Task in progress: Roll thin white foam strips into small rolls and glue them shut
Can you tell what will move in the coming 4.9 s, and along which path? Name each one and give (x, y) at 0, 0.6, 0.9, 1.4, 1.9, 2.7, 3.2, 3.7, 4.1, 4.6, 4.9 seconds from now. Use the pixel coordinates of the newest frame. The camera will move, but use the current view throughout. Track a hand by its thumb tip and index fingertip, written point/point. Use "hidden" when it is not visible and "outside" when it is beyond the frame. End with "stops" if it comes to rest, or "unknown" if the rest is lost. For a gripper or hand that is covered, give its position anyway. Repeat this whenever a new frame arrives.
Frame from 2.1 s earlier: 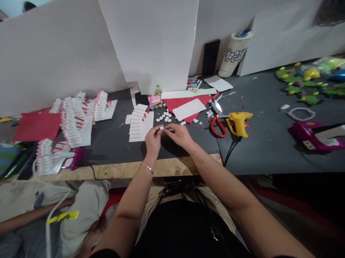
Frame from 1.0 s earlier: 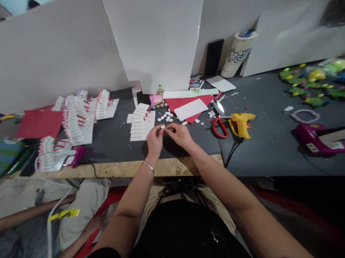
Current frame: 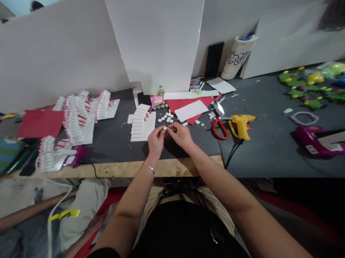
small white foam roll: (165, 128) (166, 128) (166, 129) (164, 129) (166, 129) (165, 128) (164, 129) (163, 130) (157, 128) (165, 131) (164, 131)
left hand: (165, 129)/(166, 127) (164, 130)/(166, 128) (165, 130)/(166, 126) (164, 130)/(165, 127) (166, 130)/(166, 127) (166, 129)/(166, 128) (165, 130)/(165, 129) (164, 131)/(164, 129) (157, 127)/(159, 131) (166, 132)/(165, 131) (165, 133)/(165, 131)
right hand: (168, 129)/(167, 131) (169, 129)/(167, 131) (169, 129)/(167, 131) (167, 130)/(165, 132) (169, 129)/(166, 131) (168, 129)/(167, 132) (171, 126)/(168, 125) (172, 125)/(174, 127) (172, 125)/(175, 130) (167, 130)/(165, 127) (167, 130)/(166, 132)

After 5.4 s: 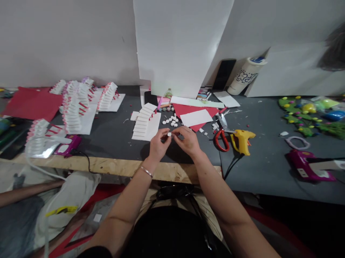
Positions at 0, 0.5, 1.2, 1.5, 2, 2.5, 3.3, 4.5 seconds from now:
small white foam roll: (169, 134) (169, 135) (169, 132) (161, 130) (166, 131) (172, 132) (176, 136) (176, 139)
yellow hot glue gun: (244, 139) (244, 139) (244, 139) (244, 139) (244, 139) (241, 135) (200, 151) (201, 156)
left hand: (170, 136)/(170, 132) (170, 136)/(171, 135) (170, 135)/(170, 133) (165, 132)/(163, 131) (168, 132)/(167, 130) (174, 134)/(173, 131) (177, 138)/(179, 134) (179, 142)/(180, 137)
right hand: (174, 134)/(171, 136) (174, 135)/(173, 137) (172, 132)/(172, 134) (180, 125)/(178, 129) (191, 132)/(188, 132) (235, 142)/(241, 142) (193, 160)/(190, 162) (191, 164)/(196, 168)

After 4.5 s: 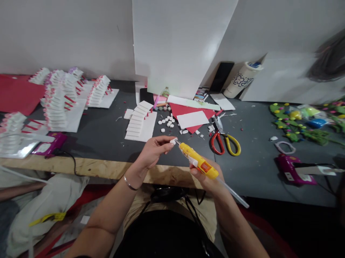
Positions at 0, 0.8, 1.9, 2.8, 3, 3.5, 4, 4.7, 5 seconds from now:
small white foam roll: (173, 142) (173, 142) (173, 142) (173, 140) (175, 139) (177, 136) (176, 135) (167, 145) (169, 144)
yellow hot glue gun: (198, 161) (198, 161) (208, 164) (241, 141) (244, 140) stops
left hand: (176, 146)/(177, 140) (176, 146)/(177, 140) (174, 145)/(175, 142) (173, 143)/(175, 140) (176, 142)/(178, 139) (177, 138)/(180, 135) (177, 139)/(176, 135) (164, 144)/(167, 146) (165, 144)/(169, 146)
right hand: (188, 169)/(193, 173) (188, 168)/(196, 174) (194, 172)/(197, 174) (234, 141)/(238, 135) (196, 142)/(196, 136) (189, 143)/(189, 136) (189, 146)/(184, 136) (195, 148)/(194, 140) (195, 146)/(193, 139)

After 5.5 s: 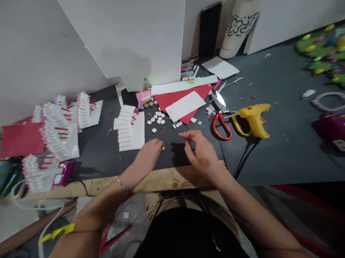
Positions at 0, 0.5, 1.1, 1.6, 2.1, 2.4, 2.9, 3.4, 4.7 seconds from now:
small white foam roll: (163, 148) (163, 148) (163, 139) (153, 135) (154, 120) (153, 120) hidden hidden hidden
rectangular white foam sheet: (185, 106) (185, 106) (185, 106) (185, 106) (185, 106) (185, 106) (185, 106) (189, 101) (174, 113)
left hand: (161, 148)/(162, 152) (161, 150)/(163, 152) (162, 142)/(162, 140) (155, 137)/(153, 135) (151, 124)/(155, 119) (149, 119)/(151, 122) (156, 122)/(149, 115) (163, 117)/(160, 106) (161, 116)/(152, 97)
right hand: (188, 144)/(183, 137) (182, 143)/(182, 143) (177, 144)/(169, 135) (179, 146)/(177, 146) (179, 146)/(181, 150) (179, 137)/(181, 141) (168, 123)/(163, 116) (172, 108)/(176, 112) (172, 105)/(168, 105)

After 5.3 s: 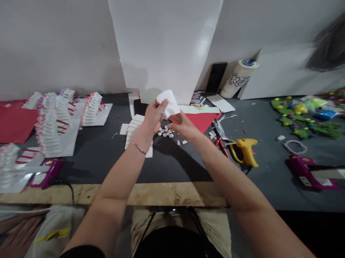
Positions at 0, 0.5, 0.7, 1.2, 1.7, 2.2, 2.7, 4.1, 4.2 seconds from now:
rectangular white foam sheet: (168, 103) (140, 77) (130, 51) (145, 105) (147, 121) (145, 131) (147, 128) (179, 149) (179, 150)
short white foam strip offcut: (185, 142) (185, 142) (185, 142) (185, 142) (185, 143) (195, 153) hidden hidden hidden
left hand: (169, 100)/(169, 100) (133, 70)/(136, 73) (114, 53)/(119, 54) (141, 100)/(140, 96) (140, 117)/(140, 114) (142, 125)/(143, 122) (138, 126)/(140, 123) (164, 157)/(164, 157) (164, 156)/(164, 154)
right hand: (166, 123)/(170, 107) (168, 126)/(162, 123) (168, 124)/(160, 121) (174, 129)/(175, 130) (183, 143)/(179, 140) (190, 144)/(190, 144) (196, 143)/(197, 146) (194, 156)/(195, 158) (194, 154)/(197, 158)

